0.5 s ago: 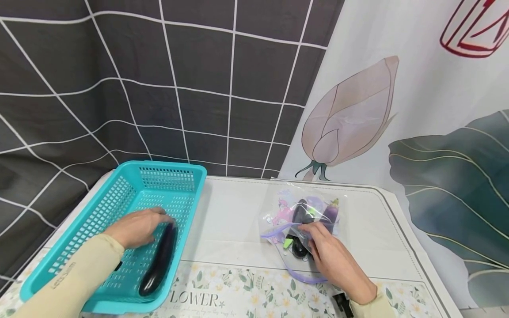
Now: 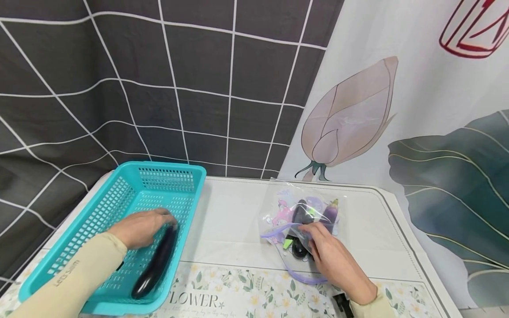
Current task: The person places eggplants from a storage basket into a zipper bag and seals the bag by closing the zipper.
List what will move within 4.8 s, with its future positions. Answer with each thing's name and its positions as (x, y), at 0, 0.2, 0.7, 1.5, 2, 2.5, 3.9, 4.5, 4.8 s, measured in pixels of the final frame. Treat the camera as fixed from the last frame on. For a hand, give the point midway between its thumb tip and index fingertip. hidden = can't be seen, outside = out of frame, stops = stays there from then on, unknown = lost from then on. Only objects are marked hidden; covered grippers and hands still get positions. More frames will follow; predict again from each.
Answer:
long dark purple eggplant: (158, 261) (160, 261) (158, 261) (154, 255) (148, 257) (139, 257) (144, 222) (162, 220) (176, 222)
left hand: (166, 235) (168, 237) (169, 241) (151, 242) (137, 248) (126, 249) (124, 228) (142, 229) (154, 232)

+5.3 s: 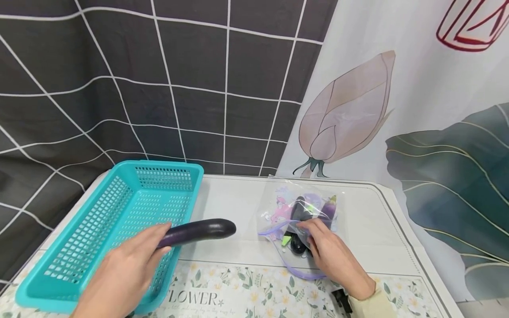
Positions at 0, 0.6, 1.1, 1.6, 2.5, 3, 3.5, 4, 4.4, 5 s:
long dark purple eggplant: (192, 231) (223, 239) (243, 243) (258, 245) (270, 242) (268, 235) (269, 230) (270, 226) (274, 224) (278, 220)
left hand: (172, 238) (205, 251) (231, 261) (250, 263) (266, 264) (268, 255) (269, 244) stops

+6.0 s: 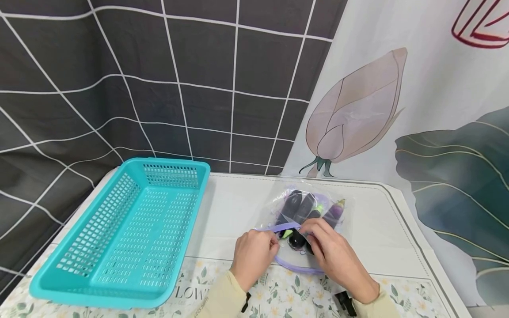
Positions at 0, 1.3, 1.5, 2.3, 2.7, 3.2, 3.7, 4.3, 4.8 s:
long dark purple eggplant: (288, 211) (284, 212) (284, 212) (276, 206) (273, 208) stops
clear zipper bag with purple seal: (306, 222) (303, 224) (302, 223) (294, 218) stops
left hand: (280, 245) (252, 217) (250, 215) (287, 234) (320, 262) (312, 257) (312, 257) (309, 257) (303, 254)
right hand: (308, 236) (309, 270) (316, 277) (315, 256) (314, 258) (313, 259) (312, 258) (314, 259) (319, 257)

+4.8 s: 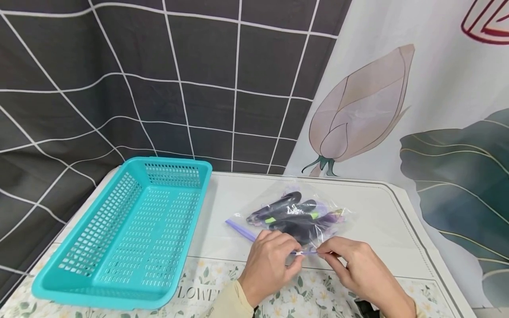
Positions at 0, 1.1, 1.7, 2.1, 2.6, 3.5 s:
left hand: (306, 255) (282, 249) (268, 243) (260, 239) (253, 232) (236, 226)
right hand: (322, 259) (328, 259) (330, 260) (332, 260) (334, 261) (336, 262)

